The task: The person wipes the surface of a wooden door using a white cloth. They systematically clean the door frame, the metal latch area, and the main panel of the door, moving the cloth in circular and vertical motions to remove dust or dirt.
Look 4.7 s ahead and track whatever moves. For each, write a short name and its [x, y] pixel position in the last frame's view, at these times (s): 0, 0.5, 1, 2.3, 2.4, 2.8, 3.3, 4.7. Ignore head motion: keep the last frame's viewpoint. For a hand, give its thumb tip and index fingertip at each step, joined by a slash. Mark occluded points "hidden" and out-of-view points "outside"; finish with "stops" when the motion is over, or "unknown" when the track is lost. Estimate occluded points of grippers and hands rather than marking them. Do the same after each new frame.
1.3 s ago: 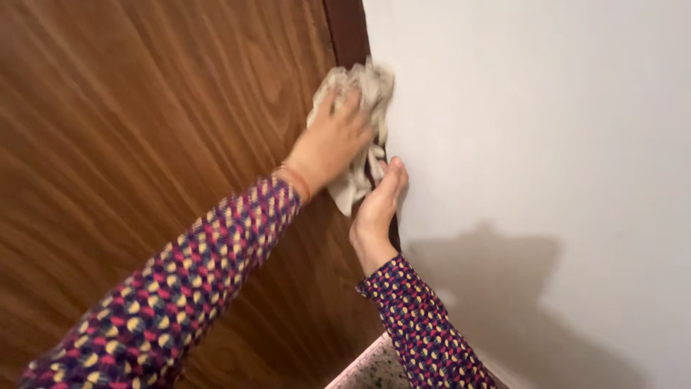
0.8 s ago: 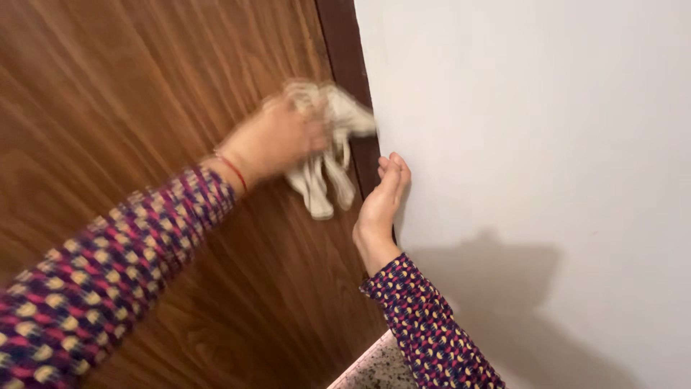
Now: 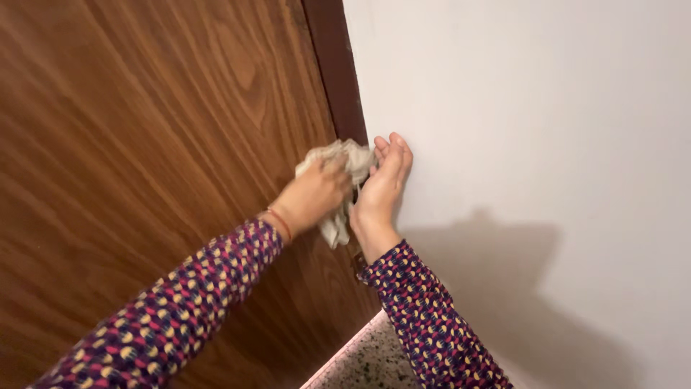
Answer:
white cloth: [339, 178] [328, 127] hidden [319, 61] [322, 67] [341, 167] outside [346, 143]
left hand: [336, 198]/[342, 185] [308, 139]/[314, 129] unknown
right hand: [399, 147]/[394, 136] [395, 156]/[391, 146] [405, 158]/[401, 149] [397, 152]/[386, 143] [396, 151]/[385, 143] [389, 149]/[373, 144] [407, 153]/[389, 143] [389, 150]/[376, 137]

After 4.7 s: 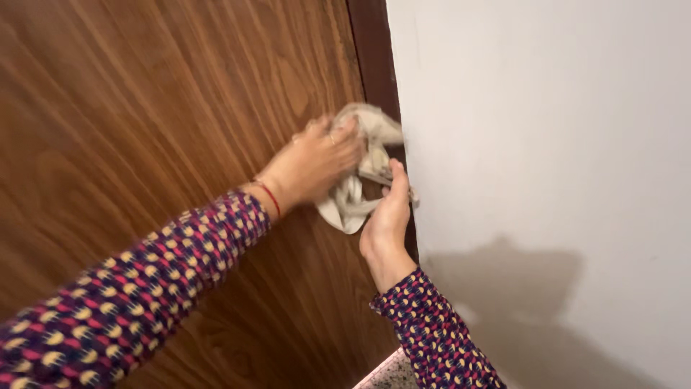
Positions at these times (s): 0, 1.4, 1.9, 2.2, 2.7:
white cloth: [362, 162] [321, 74] [341, 240] [300, 144] [295, 118]
left hand: [335, 169]/[358, 135] [308, 67]/[315, 49] [335, 251]/[348, 232] [280, 159]/[306, 133] [288, 115]/[289, 87]
right hand: [401, 168]/[389, 158] [428, 182]/[406, 175] [447, 158]/[417, 150] [451, 165]/[421, 158] [451, 181]/[421, 173]

